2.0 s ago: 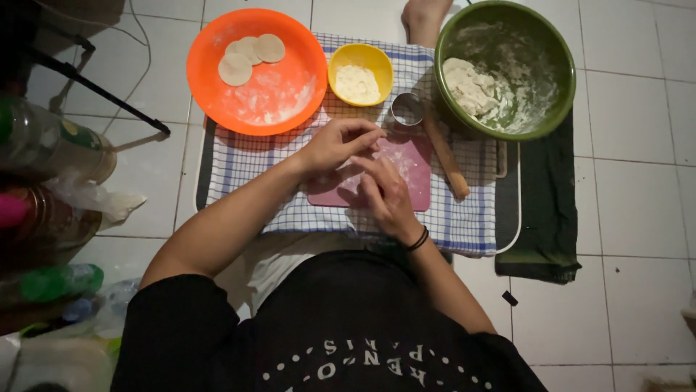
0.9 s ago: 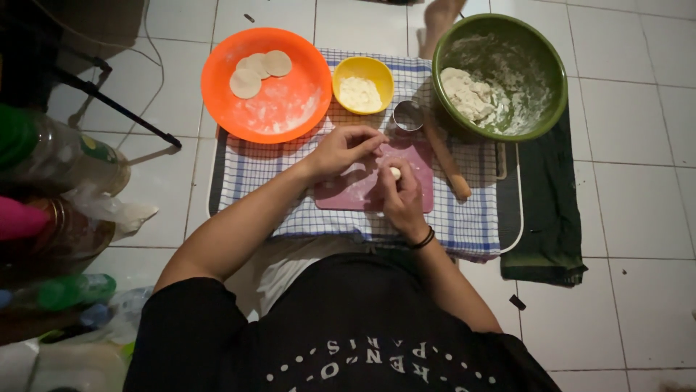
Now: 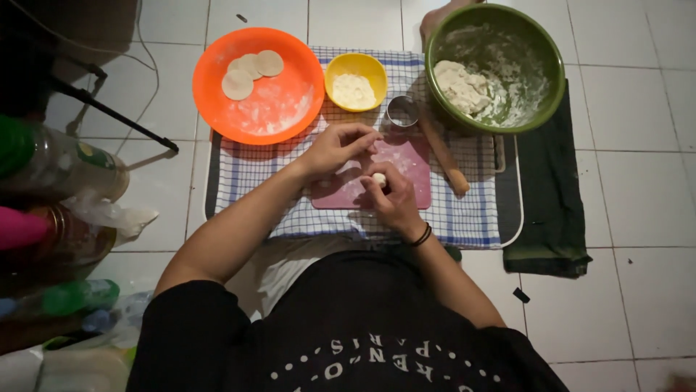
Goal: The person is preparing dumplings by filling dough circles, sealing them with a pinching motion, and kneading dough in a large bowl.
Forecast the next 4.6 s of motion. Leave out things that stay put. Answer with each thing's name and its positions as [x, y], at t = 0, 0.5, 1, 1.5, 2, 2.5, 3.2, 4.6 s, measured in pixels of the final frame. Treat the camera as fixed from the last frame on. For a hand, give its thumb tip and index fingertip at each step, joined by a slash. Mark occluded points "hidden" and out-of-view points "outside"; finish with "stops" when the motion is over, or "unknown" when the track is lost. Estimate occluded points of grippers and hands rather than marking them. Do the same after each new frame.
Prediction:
small piece of white dough: [378, 179] [376, 178] hidden hidden hidden [369, 174] [379, 179] [382, 161]
left hand: [374, 135]/[380, 138] [375, 140]/[380, 140] [376, 141]/[382, 140] [375, 144]/[382, 140] [374, 139]/[380, 139] [375, 142]/[382, 140] [376, 143]/[382, 141] [377, 158]/[384, 146]
right hand: [360, 179]/[364, 175] [367, 177]/[363, 177] [375, 176]/[372, 200] [367, 173]/[366, 146] [368, 177]/[372, 204] [357, 180]/[359, 161] [369, 177]/[365, 178] [378, 166]/[389, 136]

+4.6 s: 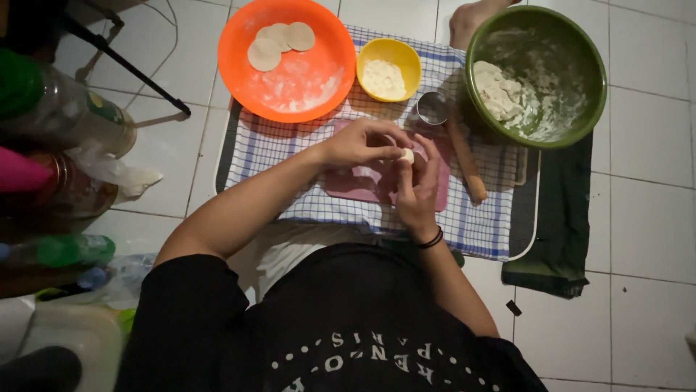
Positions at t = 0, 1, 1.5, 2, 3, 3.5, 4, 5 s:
small piece of white dough: [407, 157] [403, 156] [401, 149] [403, 146] [397, 154] [396, 160] [400, 142] [403, 151]
left hand: [402, 153]/[411, 142] [399, 166]/[410, 144] [402, 156]/[409, 138] [403, 155]/[408, 139] [401, 174]/[412, 146] [398, 186]/[413, 163] [405, 156]/[412, 129] [404, 168]/[412, 144]
right hand: [404, 161]/[419, 132] [411, 155]/[415, 152] [402, 159]/[410, 141] [406, 155]/[411, 137] [393, 157]/[416, 130] [390, 162]/[410, 137] [412, 154]/[421, 130] [417, 148]/[425, 140]

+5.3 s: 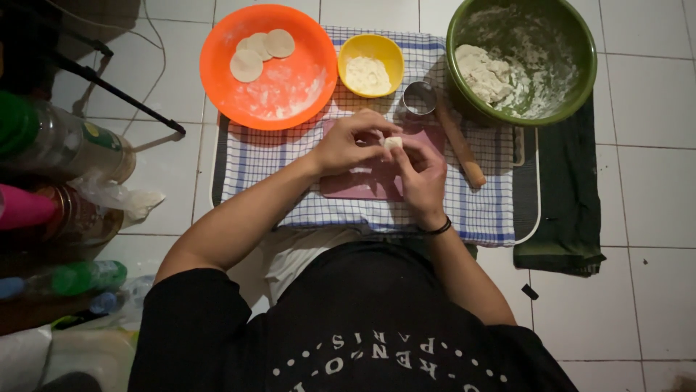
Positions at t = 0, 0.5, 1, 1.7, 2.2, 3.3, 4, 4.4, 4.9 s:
left hand: [395, 158]/[397, 132] [392, 141]/[395, 131] [395, 147]/[395, 138] stops
right hand: [393, 145]/[394, 137] [387, 149]/[399, 130] [386, 152]/[399, 136] [382, 158]/[402, 130] [393, 152]/[416, 118] [385, 153]/[413, 121] [394, 154]/[415, 120] [385, 153]/[409, 117] [387, 156]/[406, 124]

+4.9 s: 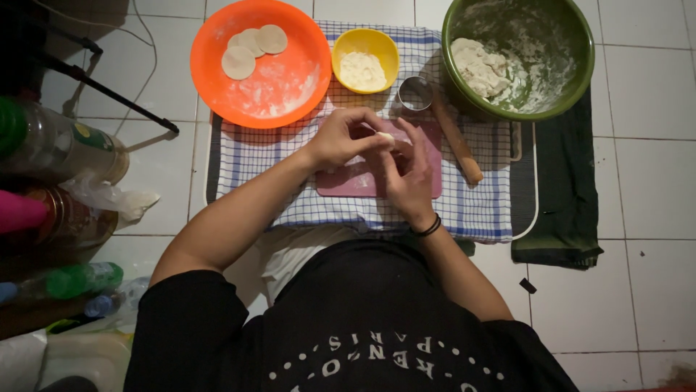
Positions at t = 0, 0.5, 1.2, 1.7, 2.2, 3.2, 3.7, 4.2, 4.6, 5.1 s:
right hand: [382, 153]/[401, 120] [389, 147]/[411, 116] [388, 147]/[400, 126] [393, 143]/[399, 130] [384, 146]/[391, 125] [390, 144]/[393, 133] [385, 146]/[388, 132] [379, 150]/[395, 125] [388, 144]/[396, 128] [383, 146]/[395, 122]

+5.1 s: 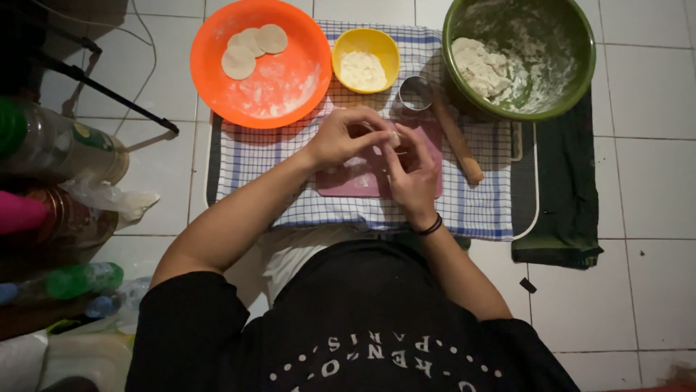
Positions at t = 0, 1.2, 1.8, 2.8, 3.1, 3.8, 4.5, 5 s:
left hand: [390, 142]/[391, 132] [346, 227]/[348, 206] [367, 225]/[368, 212] [398, 147]/[401, 130] [394, 143]/[397, 133] [390, 143]/[393, 132] stops

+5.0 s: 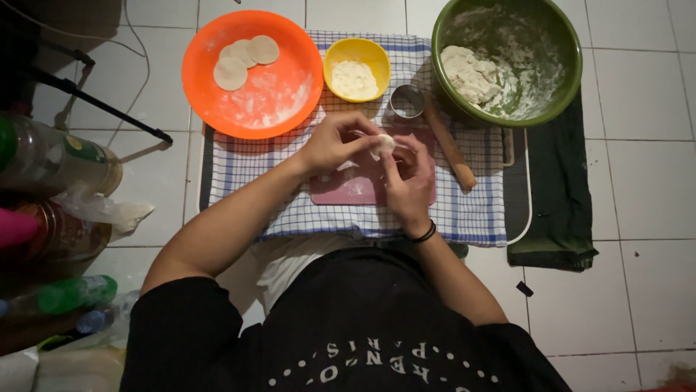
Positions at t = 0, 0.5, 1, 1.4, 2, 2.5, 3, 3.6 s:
right hand: [383, 151]/[396, 133] [377, 154]/[382, 142] [382, 151]/[390, 136] [379, 153]/[382, 140] [382, 151]/[388, 136] [373, 155]/[384, 135] [382, 153]/[385, 137] [379, 158]/[390, 128]

